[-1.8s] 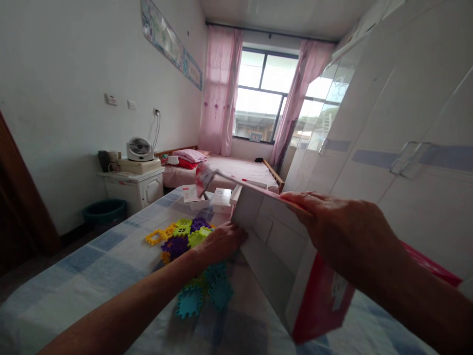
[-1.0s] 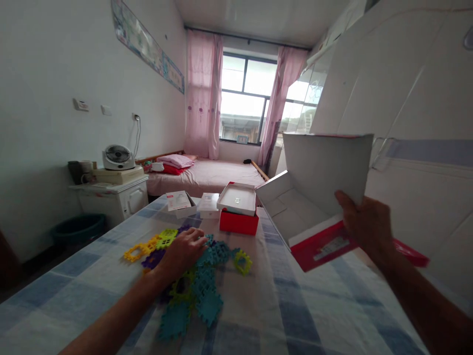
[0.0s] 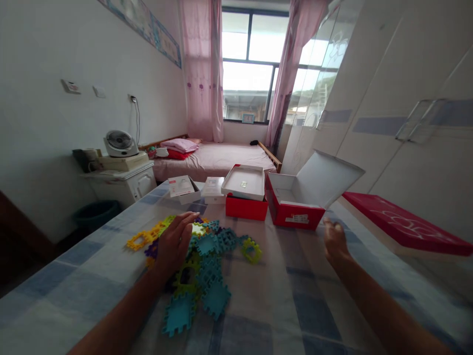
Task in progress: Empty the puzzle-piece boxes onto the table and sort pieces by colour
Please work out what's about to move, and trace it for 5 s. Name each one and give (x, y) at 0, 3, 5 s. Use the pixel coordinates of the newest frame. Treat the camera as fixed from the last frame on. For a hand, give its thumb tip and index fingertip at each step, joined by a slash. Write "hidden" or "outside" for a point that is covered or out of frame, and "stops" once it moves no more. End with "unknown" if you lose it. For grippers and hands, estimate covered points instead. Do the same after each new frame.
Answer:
shallow cream box tray: (395, 246) (402, 219) hidden
pile of multicoloured puzzle pieces: (194, 264) (190, 239) (190, 239)

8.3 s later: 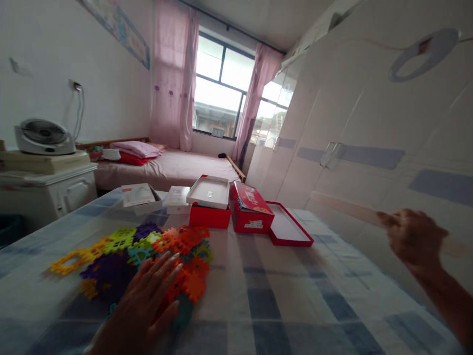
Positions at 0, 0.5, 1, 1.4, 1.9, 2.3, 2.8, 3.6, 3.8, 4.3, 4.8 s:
shallow cream box tray: (370, 217) (341, 239) (319, 229) stops
pile of multicoloured puzzle pieces: (144, 266) (150, 269) (155, 271) (157, 275) (153, 274) (157, 273) (162, 277) (196, 290) (205, 281) (208, 280) (222, 280)
right hand: (381, 213)/(394, 224) (338, 247)/(332, 251) (298, 240)/(295, 241) (235, 285)/(232, 249) (168, 285)/(170, 246) (229, 263)/(222, 251) (246, 256)/(241, 251) outside outside (241, 295)/(229, 290) (261, 235)/(254, 232)

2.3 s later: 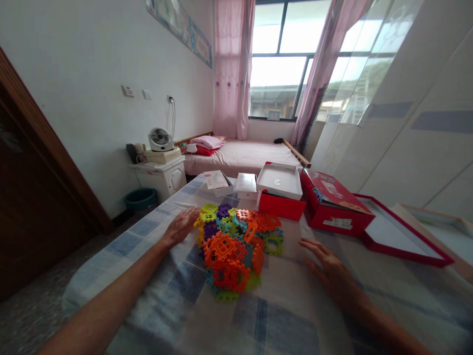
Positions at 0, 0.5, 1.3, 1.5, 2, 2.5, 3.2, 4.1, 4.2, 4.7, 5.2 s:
pile of multicoloured puzzle pieces: (233, 247) (242, 253) (278, 277) (284, 271) (286, 270) (302, 275) (300, 268) (301, 277) (301, 277) (305, 279) (297, 277)
cluster of yellow, purple and green pieces: hidden hidden (230, 214) (230, 214) (230, 214) (230, 214) (230, 214) (234, 213) (243, 214) (276, 232) (269, 232)
left hand: (200, 212)/(201, 210) (229, 218)/(230, 213) (270, 222)/(271, 220) (269, 224)/(271, 220) (284, 235)/(281, 228) (281, 217)/(278, 212) (284, 212)/(282, 217) (234, 203)/(234, 201) (245, 209)/(244, 205) (296, 226)/(293, 225) (234, 255)/(225, 237)
right hand: (309, 260)/(299, 245) (330, 258)/(320, 250) outside outside (332, 302)/(316, 290) (358, 239)/(345, 233) (321, 219)/(314, 222) (378, 256)/(361, 251) (375, 256)/(359, 252) (370, 258)/(354, 255) (368, 262)/(351, 254)

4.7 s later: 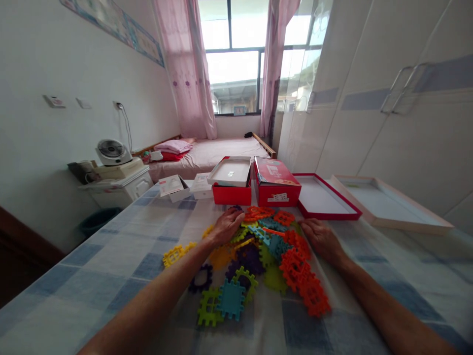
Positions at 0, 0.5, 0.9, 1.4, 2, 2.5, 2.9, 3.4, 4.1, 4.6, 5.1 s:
pile of multicoloured puzzle pieces: (259, 258) (255, 258) (260, 259) (264, 252) (255, 243) (260, 251) stops
pair of yellow puzzle frames: (178, 254) (189, 252) (222, 246) (216, 242) (216, 242) hidden hidden hidden hidden hidden hidden
left hand: (243, 213)/(245, 213) (186, 256)/(180, 240) (231, 259)/(227, 233) (255, 306)/(258, 247) (293, 284)/(295, 276) (237, 227)/(234, 219) (240, 229)/(235, 216) (243, 239)/(241, 221) (228, 217)/(228, 211) (227, 218)/(232, 220) (227, 218)/(231, 220)
right hand: (304, 226)/(296, 226) (304, 229)/(294, 226) (303, 227)/(295, 226) (303, 227)/(294, 226) (301, 226)/(296, 225) (291, 225)/(291, 216) (252, 230)/(253, 216) (278, 256)/(273, 226) (287, 215)/(285, 206) (292, 219)/(287, 214) (294, 223)/(294, 217)

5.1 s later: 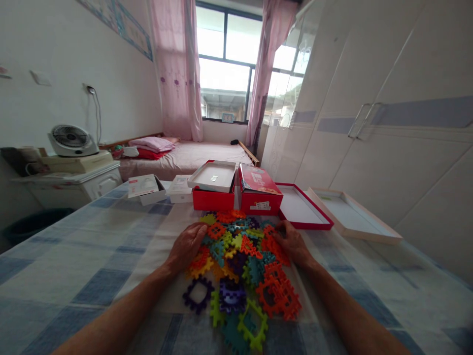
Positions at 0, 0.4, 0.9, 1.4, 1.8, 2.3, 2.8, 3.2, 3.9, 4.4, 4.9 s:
small bunch of orange puzzle pieces: (271, 242) (273, 243) (275, 248) (280, 245) (278, 245) (329, 232) (405, 276) (405, 276) (405, 276) (405, 276) hidden
stack of orange puzzle frames: (279, 292) (279, 292) (279, 292) (279, 292) (279, 292) (279, 292) (279, 292) (285, 290) (285, 281) (323, 269) (376, 265)
right hand: (275, 233)/(275, 227) (276, 235)/(277, 232) (281, 255)/(273, 240) (281, 242)/(271, 231) (275, 250)/(268, 235) (322, 226)/(318, 221) (332, 240)/(329, 236) (282, 285)/(279, 252) (284, 271)/(286, 270) (318, 254)/(318, 256) (363, 256)/(366, 255)

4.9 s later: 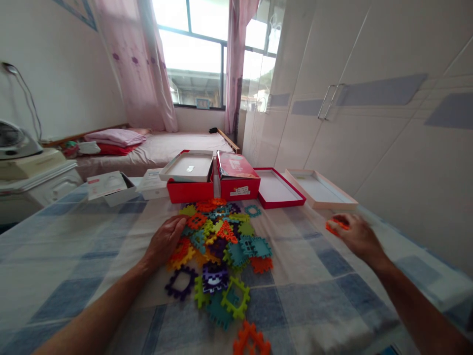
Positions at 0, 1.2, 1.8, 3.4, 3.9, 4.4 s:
stack of orange puzzle frames: (337, 227) (345, 234) (345, 234) hidden hidden hidden
handful of orange puzzle tiles: (261, 264) (272, 247) (224, 233) (354, 228) (342, 231) (342, 231)
few orange puzzle pieces: (210, 205) (210, 205) (210, 205) (210, 205) (210, 205) (200, 205)
teal square puzzle tile: hidden (262, 271) (271, 286) stops
right hand: (328, 222)/(331, 221) (272, 245)/(270, 250) (225, 235)/(225, 231) (350, 223)/(347, 215) (249, 203)/(246, 195) (202, 204)/(208, 202)

